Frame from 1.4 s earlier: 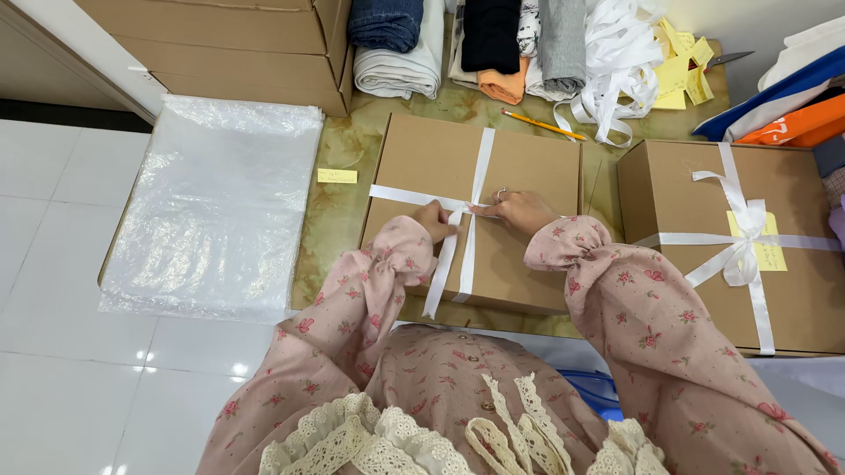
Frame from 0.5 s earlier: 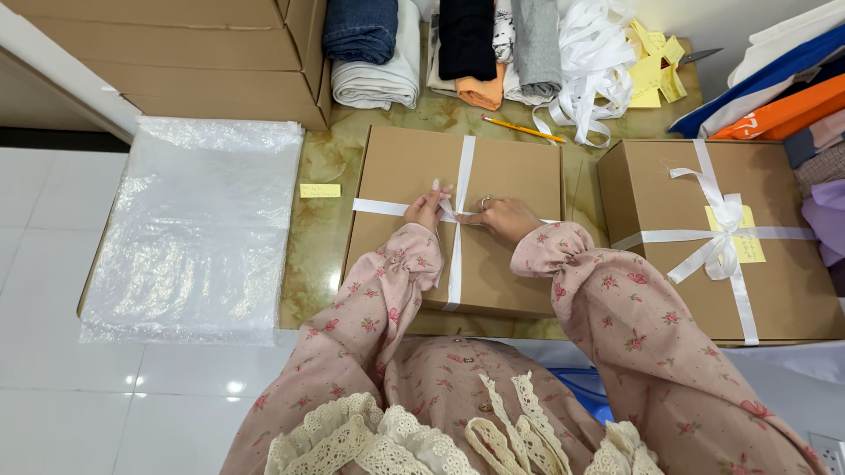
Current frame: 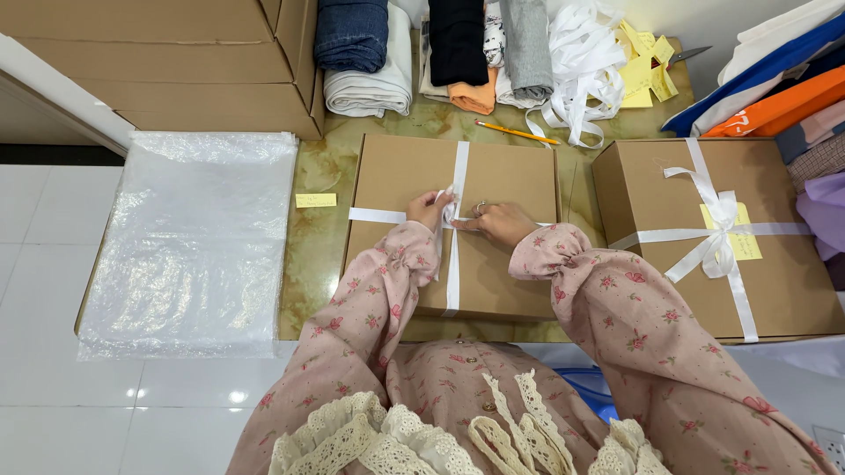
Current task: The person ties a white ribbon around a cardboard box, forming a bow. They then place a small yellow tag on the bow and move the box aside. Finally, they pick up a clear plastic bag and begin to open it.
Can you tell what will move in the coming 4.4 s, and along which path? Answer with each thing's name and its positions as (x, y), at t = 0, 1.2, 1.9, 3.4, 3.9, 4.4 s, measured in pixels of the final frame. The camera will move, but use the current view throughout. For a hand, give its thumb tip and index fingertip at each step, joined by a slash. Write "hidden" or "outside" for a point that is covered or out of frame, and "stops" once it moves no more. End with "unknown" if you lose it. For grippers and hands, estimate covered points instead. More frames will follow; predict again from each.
left hand: (454, 190)/(451, 194) (457, 199)/(457, 189) (456, 212)/(468, 209) (449, 208)/(454, 197) (449, 210)/(444, 200) (454, 211)/(447, 183)
right hand: (477, 222)/(451, 227) (478, 225)/(452, 229) (472, 223)/(479, 208) (480, 193)/(474, 189) (462, 203)/(474, 188) (451, 200)/(455, 196)

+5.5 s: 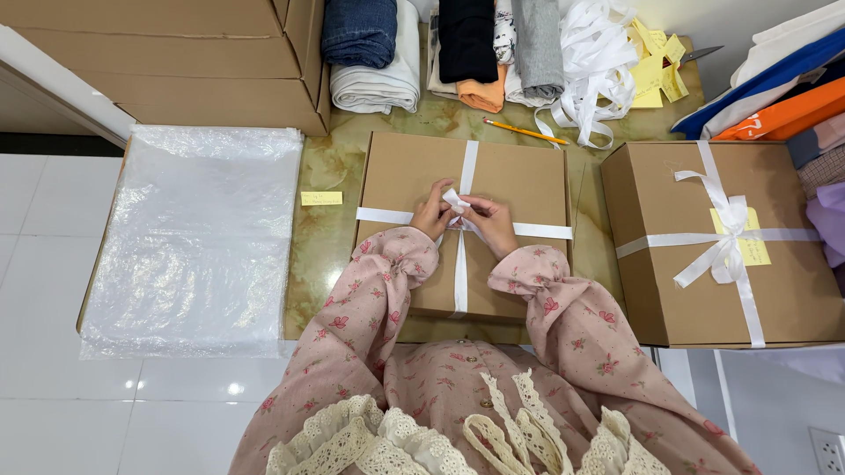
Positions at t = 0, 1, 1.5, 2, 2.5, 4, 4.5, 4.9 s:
left hand: (459, 210)/(452, 180) (459, 214)/(455, 203) (455, 219)/(464, 213) (455, 217)/(465, 213) (456, 216)/(469, 209) (456, 206)/(450, 193) (434, 213)/(434, 207) (424, 216)/(426, 214)
right hand: (454, 206)/(457, 194) (461, 204)/(464, 188) (470, 217)/(466, 216) (471, 217)/(469, 220) (474, 214)/(469, 218) (473, 219)/(471, 221) (482, 218)/(481, 226) (498, 209)/(500, 218)

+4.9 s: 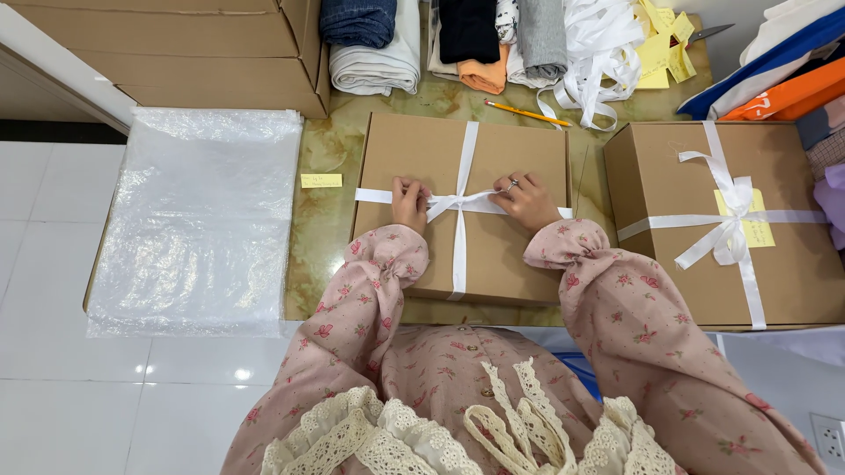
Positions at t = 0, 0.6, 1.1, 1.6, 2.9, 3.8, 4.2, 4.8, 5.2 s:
left hand: (422, 197)/(423, 195) (428, 198)/(426, 194) (430, 200)/(427, 192) (429, 200)/(427, 192) (444, 196)/(439, 194) (443, 197)/(433, 191) (436, 201)/(435, 196) (438, 206)/(436, 198) (427, 196)/(426, 195)
right hand: (495, 188)/(497, 197) (505, 198)/(489, 181) (474, 196)/(481, 184) (482, 222)/(481, 217) (492, 210)/(494, 207) (475, 220)/(490, 213) (480, 216)/(492, 204) (496, 199)/(494, 189) (501, 198)/(502, 189)

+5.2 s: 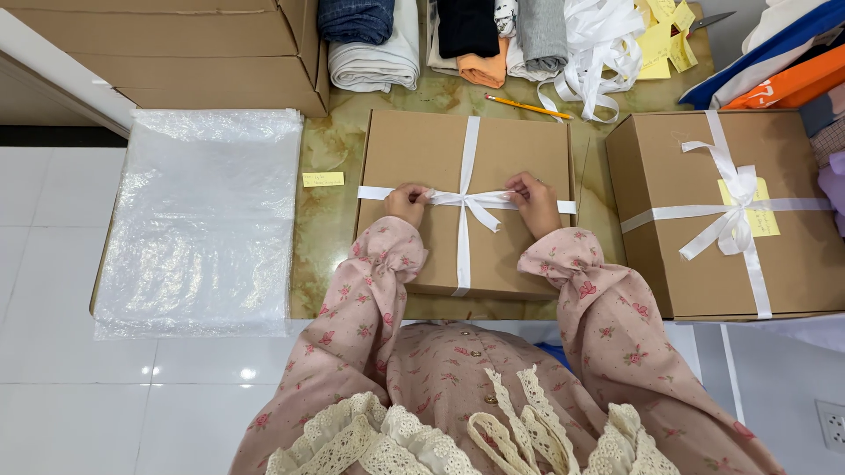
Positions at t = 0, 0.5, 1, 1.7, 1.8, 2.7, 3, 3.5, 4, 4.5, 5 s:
left hand: (430, 193)/(429, 192) (438, 190)/(434, 182) (448, 211)/(442, 210) (426, 220)/(420, 218) (422, 207)/(418, 206) (467, 206)/(464, 203) (468, 204)/(464, 201) (460, 188)/(460, 170) (451, 192)/(443, 194) (443, 192)/(441, 190) (432, 199)/(431, 197)
right hand: (505, 193)/(506, 185) (483, 201)/(480, 190) (472, 202)/(470, 202) (475, 200)/(471, 192) (498, 191)/(489, 185) (501, 230)/(510, 230) (512, 231)/(522, 227) (480, 220)/(484, 199) (483, 188)/(485, 186) (486, 183)/(492, 185) (496, 183)/(500, 188)

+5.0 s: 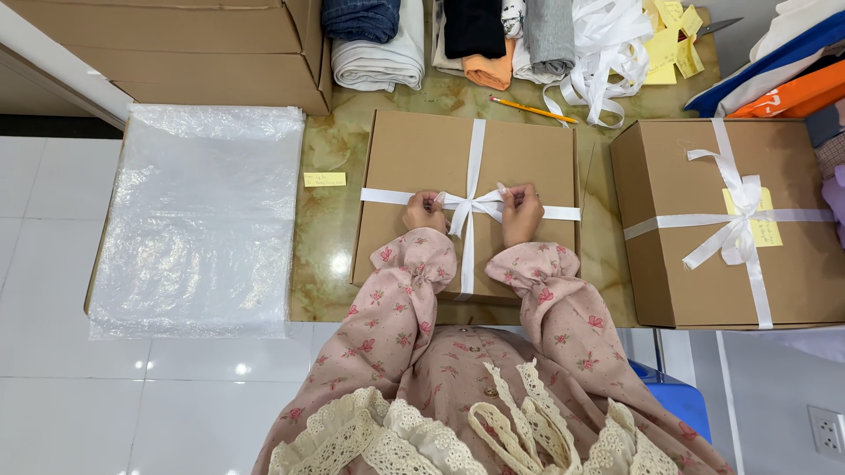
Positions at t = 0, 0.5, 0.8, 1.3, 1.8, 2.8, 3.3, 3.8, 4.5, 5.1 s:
left hand: (439, 202)/(439, 200) (432, 191)/(423, 185) (458, 182)/(445, 182) (441, 182)/(432, 174) (443, 215)/(438, 216) (437, 222)/(433, 220) (428, 229)/(426, 228) (466, 211)/(454, 197) (474, 207)/(469, 199) (473, 170)/(461, 170)
right hand: (504, 188)/(509, 192) (539, 175)/(531, 180) (508, 199)/(515, 197) (514, 191)/(523, 189) (477, 203)/(474, 202) (476, 205)/(472, 203) (479, 205)/(474, 203) (494, 201)/(497, 190) (489, 203)/(490, 192) (500, 192)/(502, 186)

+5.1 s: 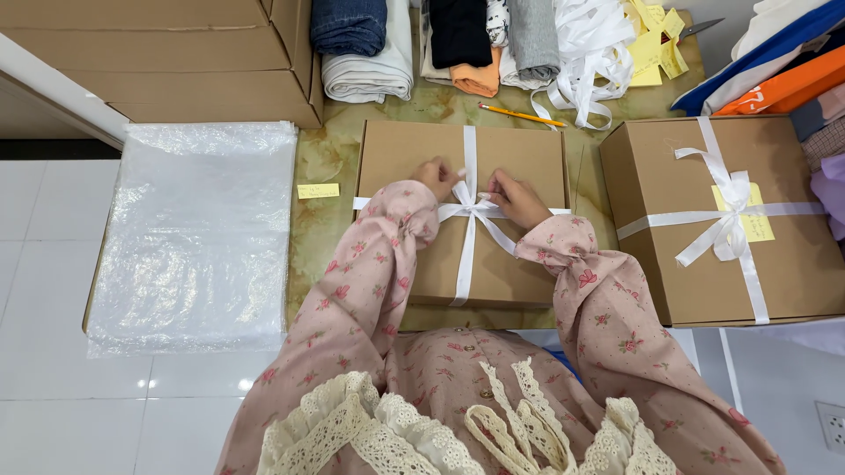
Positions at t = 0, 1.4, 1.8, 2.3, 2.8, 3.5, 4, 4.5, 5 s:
small yellow paper tag: (318, 190) (318, 190) (318, 190) (318, 190) (318, 190) (327, 190) (335, 187) (404, 164) (484, 182)
left hand: (461, 176)/(449, 176) (433, 207)/(430, 205) (429, 205)/(429, 205) (417, 186)/(411, 187) (389, 191)/(389, 191) (320, 206)/(314, 192) (331, 194)/(324, 185) (401, 167)/(402, 156) (489, 175)/(487, 171)
right hand: (488, 196)/(490, 190) (490, 205)/(493, 195) (497, 194)/(498, 188) (510, 193)/(509, 190) (508, 175)/(510, 170) (411, 186)/(414, 179) (423, 193)/(426, 186) (430, 161)/(435, 141) (496, 182)/(502, 169)

